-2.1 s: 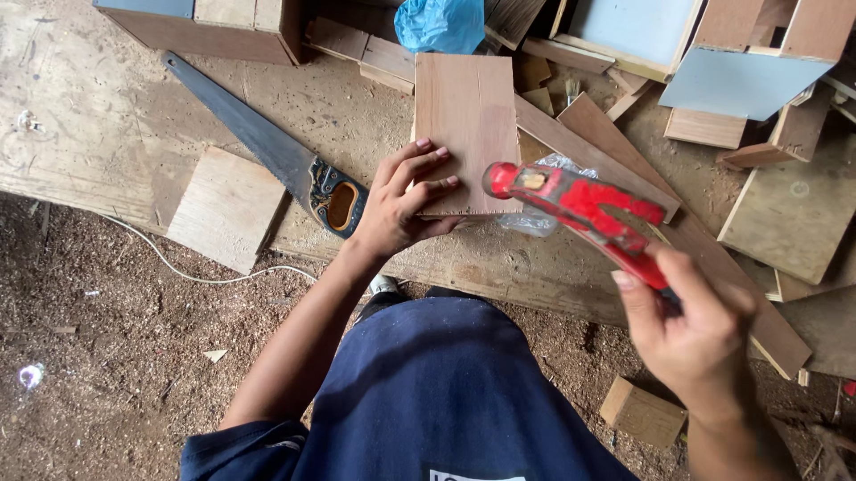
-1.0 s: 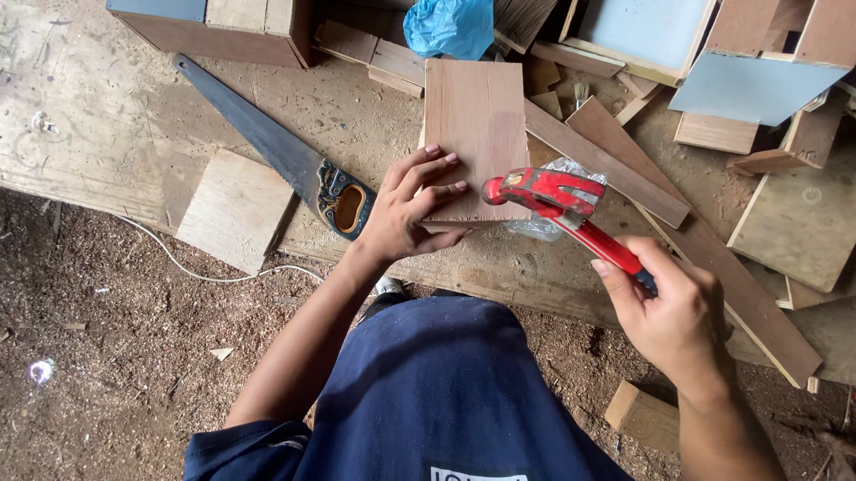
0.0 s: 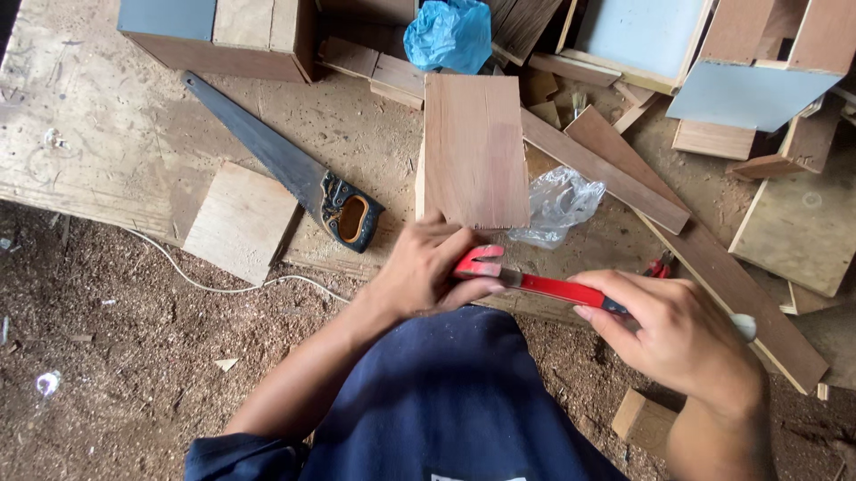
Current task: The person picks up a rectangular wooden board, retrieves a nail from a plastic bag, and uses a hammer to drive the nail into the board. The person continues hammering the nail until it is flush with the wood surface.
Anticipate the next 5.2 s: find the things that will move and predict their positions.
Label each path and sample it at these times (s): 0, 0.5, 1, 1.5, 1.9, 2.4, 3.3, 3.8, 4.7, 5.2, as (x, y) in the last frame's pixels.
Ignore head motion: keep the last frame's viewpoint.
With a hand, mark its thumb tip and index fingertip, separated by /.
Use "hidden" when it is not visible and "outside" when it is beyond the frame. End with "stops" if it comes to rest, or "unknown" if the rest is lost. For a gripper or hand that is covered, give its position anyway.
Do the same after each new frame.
red claw hammer: (562, 290) (600, 256) (511, 166) (443, 165) (445, 188) (492, 207) (555, 212) (586, 205) (593, 207) (567, 212)
left hand: (496, 291)/(476, 252) (499, 271)/(491, 245) (474, 239)/(468, 182) (471, 224)/(450, 175) (472, 230)/(456, 185) (472, 228)/(460, 192) (478, 232)/(471, 187) (476, 227)/(465, 184) (469, 227)/(458, 162) (465, 226)/(425, 139)
right hand: (588, 315)/(585, 285) (610, 260)/(602, 223) (490, 172)/(503, 149) (432, 182)/(448, 163) (427, 207)/(426, 198) (475, 221)/(490, 202) (552, 229)/(540, 208) (628, 180)/(589, 204) (580, 197)/(576, 215) (522, 211)/(534, 181)

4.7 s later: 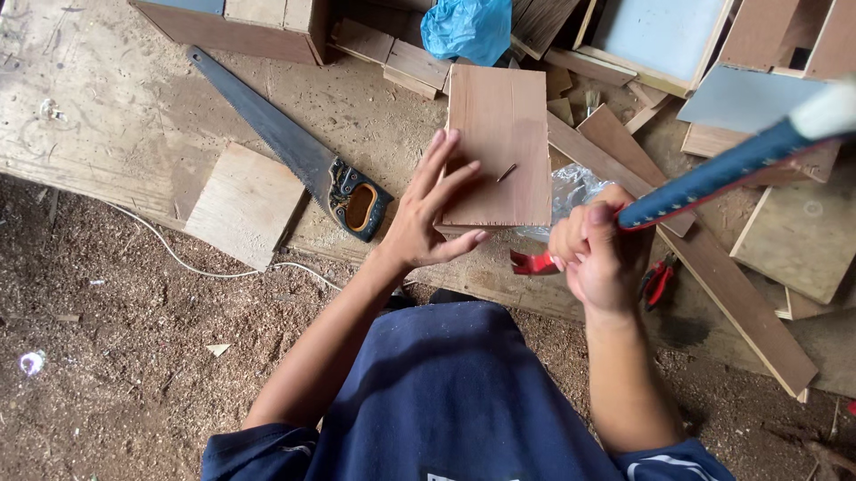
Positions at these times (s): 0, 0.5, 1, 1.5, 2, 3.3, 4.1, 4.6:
red claw hammer: (615, 220) (581, 221) (582, 217) (582, 217) (580, 222) (573, 218) (600, 200) (586, 211)
left hand: (481, 232)/(474, 166) (477, 231)/(441, 140) (477, 225)/(437, 145) (472, 226)/(439, 148) (469, 227)/(439, 151) (481, 223)/(457, 220) (499, 174)/(495, 171) (502, 176)/(498, 163)
right hand: (603, 210)/(595, 227) (536, 218)/(549, 188) (532, 219)/(543, 187) (533, 219)/(544, 186) (535, 223)/(547, 193) (575, 240)/(621, 196) (585, 214)/(592, 235) (573, 219)/(580, 238)

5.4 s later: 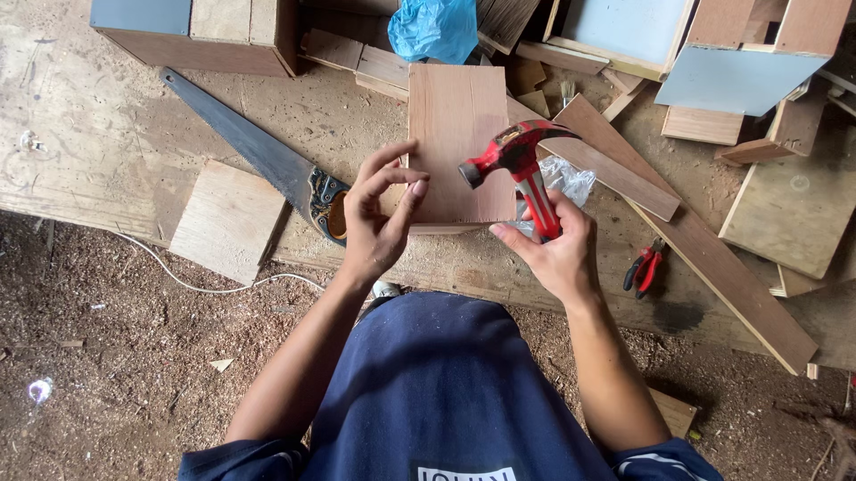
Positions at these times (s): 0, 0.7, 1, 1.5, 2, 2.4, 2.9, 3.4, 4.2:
left hand: (427, 189)/(428, 181) (425, 193)/(428, 184) (426, 193)/(429, 183) (423, 188)/(425, 180) (423, 187)/(424, 184) (420, 188)/(421, 185) (417, 190)/(419, 185) (415, 189)/(417, 184) (406, 189)/(408, 188)
right hand: (497, 228)/(526, 216) (503, 219)/(531, 223) (504, 216)/(532, 222) (503, 218)/(535, 226) (503, 221)/(535, 230) (503, 219)/(534, 227) (502, 216)/(533, 225) (498, 214)/(525, 215) (497, 216)/(514, 187)

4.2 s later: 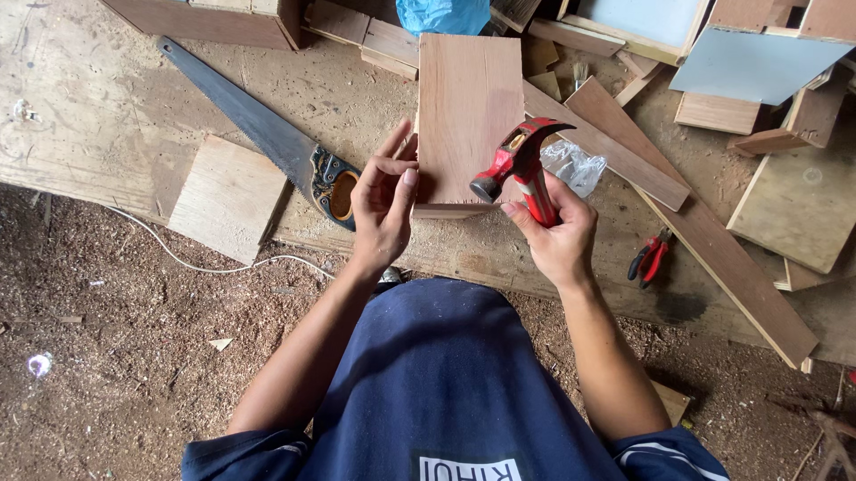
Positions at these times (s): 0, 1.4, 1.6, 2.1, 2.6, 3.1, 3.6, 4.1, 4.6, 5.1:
red claw hammer: (535, 192) (570, 196) (560, 189) (543, 195) (546, 200) (550, 202) (545, 205) (539, 203) stops
rectangular wooden board: (471, 118) (510, 123) (498, 120) (481, 122) (486, 121) (488, 121) (487, 119) (478, 119) stops
small metal nail: (417, 168) (460, 187) (450, 186) (432, 190) (435, 185) (439, 185) (434, 183) (424, 183) stops
left hand: (412, 173)/(414, 172) (449, 189)/(449, 188) (441, 189)/(440, 187) (423, 189)/(424, 189) (424, 186)/(425, 186) (429, 187)/(427, 188) (422, 184)/(423, 184) (413, 183)/(412, 185) stops
right hand: (505, 203)/(522, 174) (541, 208)/(552, 196) (532, 204)/(544, 183) (518, 210)/(532, 179) (516, 209)/(535, 183) (519, 209)/(536, 194) (518, 210)/(538, 182) (509, 208)/(524, 193) stops

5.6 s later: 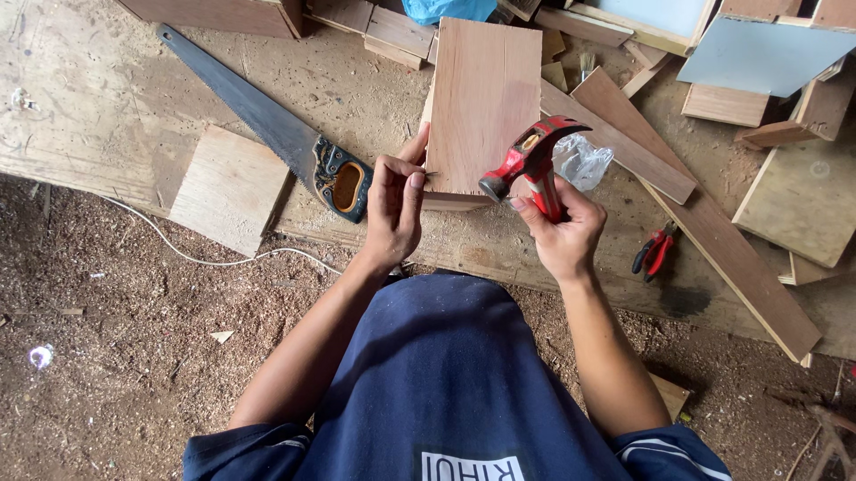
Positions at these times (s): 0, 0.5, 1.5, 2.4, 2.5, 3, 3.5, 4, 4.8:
left hand: (417, 174)/(418, 174) (417, 172)/(418, 174) (419, 174)/(418, 175) (418, 175)/(417, 177) (419, 176)/(418, 177) (418, 175)/(419, 177) (419, 164)/(413, 164) (455, 186)/(449, 162) (463, 187)/(461, 168)
right hand: (515, 198)/(531, 183) (515, 196)/(530, 173) (516, 197)/(530, 175) (516, 198)/(529, 182) (516, 198)/(529, 182) (517, 197)/(529, 179) (519, 199)/(542, 166) (529, 198)/(554, 166) (537, 198)/(548, 195)

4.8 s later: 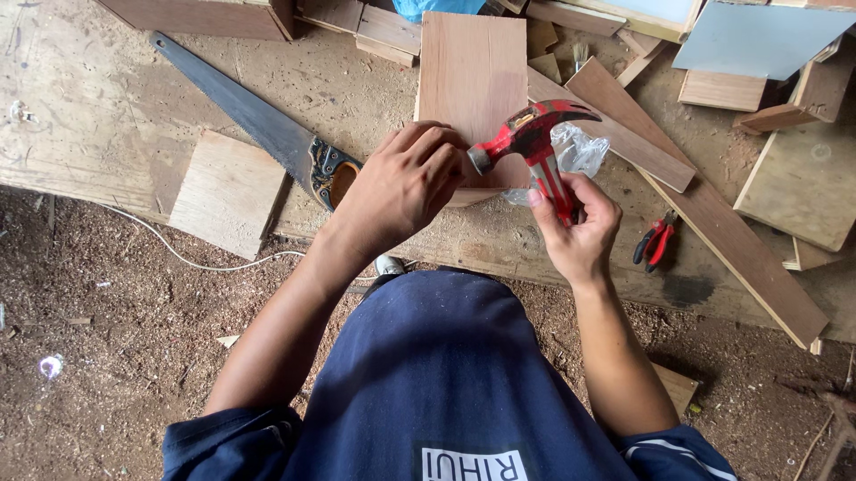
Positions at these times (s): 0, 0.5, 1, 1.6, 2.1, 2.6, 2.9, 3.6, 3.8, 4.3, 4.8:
red claw hammer: (551, 182) (563, 175) (583, 168) (576, 167) (572, 172) (580, 190) (575, 190) (584, 189) (589, 190) (583, 200) (567, 178)
left hand: (456, 182)/(454, 163) (457, 184)/(453, 168) (454, 182)/(451, 170) (454, 186)/(454, 170) (455, 188)/(454, 176) (454, 185)/(453, 173) (452, 185)/(450, 172) (452, 194)/(451, 180) (452, 216)/(451, 180) (452, 194)/(460, 179) (451, 191)/(450, 183)
right hand: (533, 192)/(544, 188) (554, 201)/(560, 170) (576, 195)/(582, 172) (569, 196)/(575, 170) (570, 201)/(574, 177) (593, 213)/(591, 176) (587, 213)/(581, 173) (593, 211)/(590, 173) (588, 208)/(595, 171) (587, 218)/(584, 178) (535, 209)/(559, 170)

